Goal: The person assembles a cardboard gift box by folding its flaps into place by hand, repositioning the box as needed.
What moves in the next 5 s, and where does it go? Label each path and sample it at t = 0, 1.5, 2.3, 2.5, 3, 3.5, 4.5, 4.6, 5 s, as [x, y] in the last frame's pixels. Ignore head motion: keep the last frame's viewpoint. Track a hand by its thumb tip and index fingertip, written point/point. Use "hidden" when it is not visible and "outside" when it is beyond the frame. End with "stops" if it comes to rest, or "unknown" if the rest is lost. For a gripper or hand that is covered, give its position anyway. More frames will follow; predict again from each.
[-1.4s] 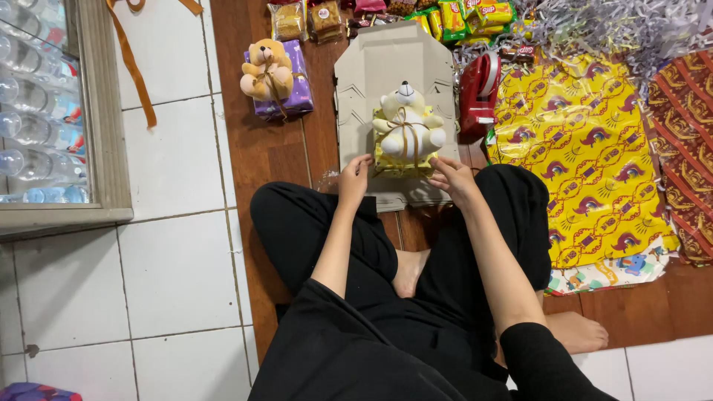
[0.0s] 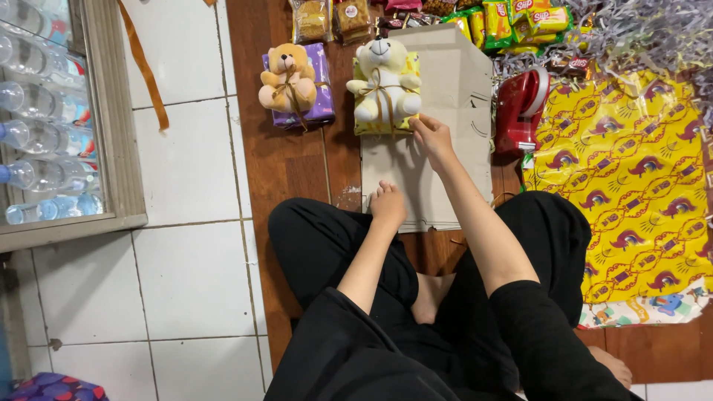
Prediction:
yellow wrapped gift with white teddy bear: [387, 89] [340, 77] stops
left hand: [399, 210]/[390, 187] [402, 204]/[394, 193] [407, 201]/[403, 196] [411, 200]/[400, 196] [398, 201]/[394, 189] [393, 202]/[392, 193] [398, 204]/[396, 193] [397, 205]/[395, 192] [403, 206]/[400, 194]
right hand: [406, 118]/[417, 115] [368, 109]/[373, 99] [411, 192]/[403, 168] [414, 202]/[409, 176] [462, 202]/[467, 181] [476, 198]/[492, 181] [446, 193]/[460, 177] [433, 199]/[452, 173] [423, 207]/[441, 174]

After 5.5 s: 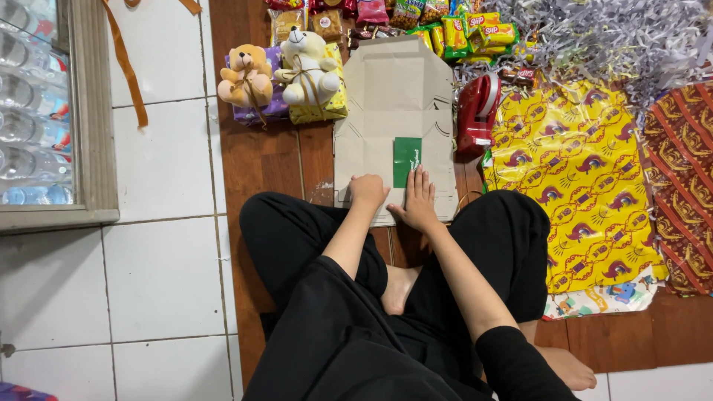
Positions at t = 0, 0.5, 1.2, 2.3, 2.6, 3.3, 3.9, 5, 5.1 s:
left hand: [388, 187]/[376, 187] [389, 187]/[378, 189] [386, 189]/[377, 188] [384, 192]/[377, 190] [384, 193]/[377, 191] [383, 194]/[375, 191] [385, 194]/[376, 190] [358, 202]/[360, 187] [346, 202]/[344, 186]

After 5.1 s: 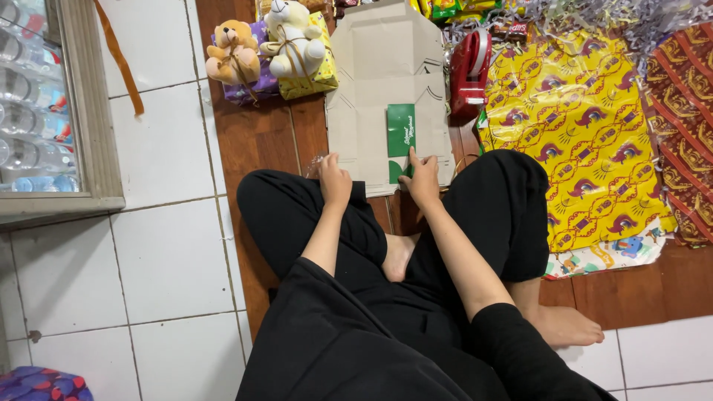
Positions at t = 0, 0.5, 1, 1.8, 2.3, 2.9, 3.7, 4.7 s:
left hand: [339, 170]/[337, 154] [341, 176]/[334, 160] [339, 173]/[333, 157] [334, 162]/[337, 160] [370, 177]/[367, 164] [363, 180]/[370, 169] [365, 168]/[359, 164] [367, 158]/[355, 141]
right hand: [400, 179]/[412, 150] [403, 177]/[426, 148] [409, 160]/[429, 134] [426, 149]/[427, 136] [415, 163]/[417, 142] [408, 171]/[412, 146] [408, 177]/[409, 147] [409, 179]/[411, 149]

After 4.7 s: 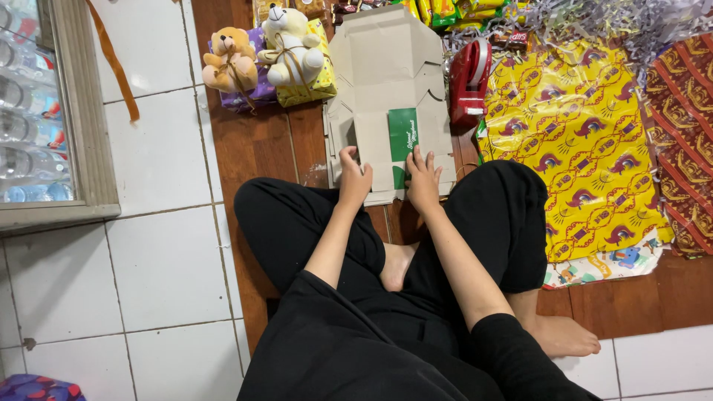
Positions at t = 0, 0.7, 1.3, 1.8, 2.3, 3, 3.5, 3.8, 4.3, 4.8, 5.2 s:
left hand: [365, 166]/[353, 149] [371, 188]/[364, 150] [348, 167]/[347, 148] [361, 160]/[358, 138] [355, 157]/[358, 148] [370, 170]/[375, 161] [368, 182]/[369, 171] [376, 181]/[382, 162] [383, 185]/[401, 160] [387, 182]/[401, 163] [387, 180]/[400, 162]
right hand: [407, 186]/[409, 155] [407, 184]/[414, 153] [407, 173]/[419, 136] [411, 160]/[418, 141] [416, 162]/[415, 152] [423, 156]/[428, 141] [409, 178]/[416, 167] [413, 175]/[419, 164] [407, 173]/[415, 161] [415, 130]/[426, 119] [403, 143]/[412, 114]

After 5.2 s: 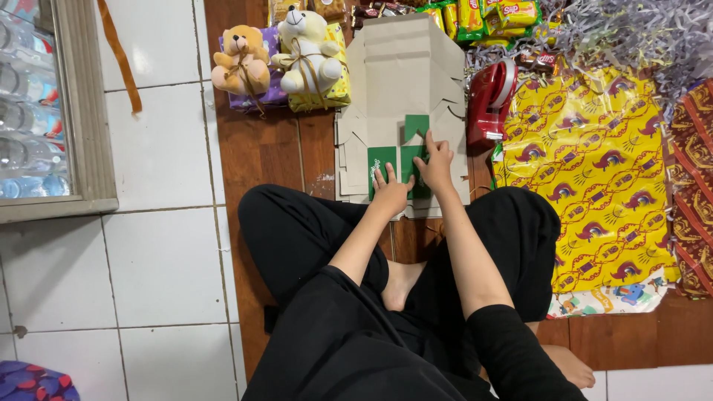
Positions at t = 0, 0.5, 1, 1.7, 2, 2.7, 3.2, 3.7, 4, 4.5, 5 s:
cardboard box blank with green flaps: [399, 111] [397, 112] [396, 113] [398, 114] [397, 114] [400, 114] [398, 114] [397, 115] [401, 117] [403, 115] [413, 101]
left hand: [399, 199]/[413, 180] [399, 197]/[412, 179] [400, 197]/[412, 180] [400, 201]/[407, 188] [382, 189]/[398, 183] [359, 144]/[347, 122] [386, 174]/[378, 140] [375, 180]/[377, 152] [376, 180]/[380, 154] [377, 178]/[381, 153] [367, 157]/[364, 140]
right hand: [417, 160]/[429, 132] [412, 160]/[428, 127] [411, 163]/[427, 117] [406, 161]/[428, 135] [385, 170]/[428, 134] [383, 181]/[430, 136] [385, 182]/[430, 136] [383, 181]/[429, 137] [407, 149]/[425, 144] [428, 141]/[431, 138] [451, 115]/[449, 107]

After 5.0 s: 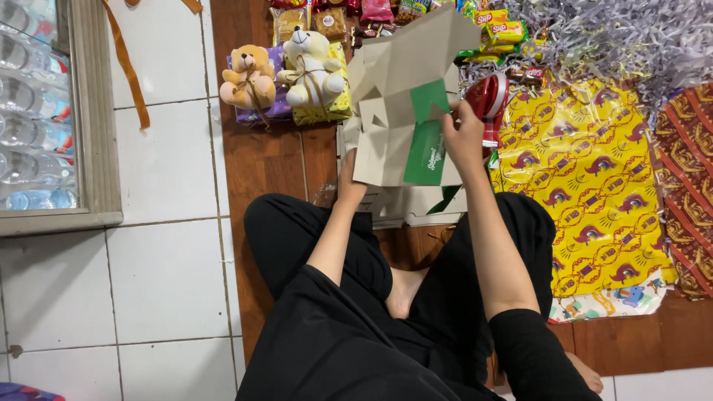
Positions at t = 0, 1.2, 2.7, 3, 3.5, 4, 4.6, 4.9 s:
cardboard box blank with green flaps: [408, 106] [411, 143] [401, 147] stops
left hand: [365, 160]/[362, 144] [381, 181]/[374, 190] [377, 209]/[383, 161] [376, 204]/[397, 161] [382, 184]/[407, 157] [384, 170]/[408, 156] stops
right hand: [444, 117]/[442, 110] [438, 190]/[446, 186] [418, 218]/[427, 163] [418, 216]/[423, 163] [417, 214]/[424, 159] [418, 214]/[423, 159] [417, 210]/[423, 161] [414, 208]/[423, 162]

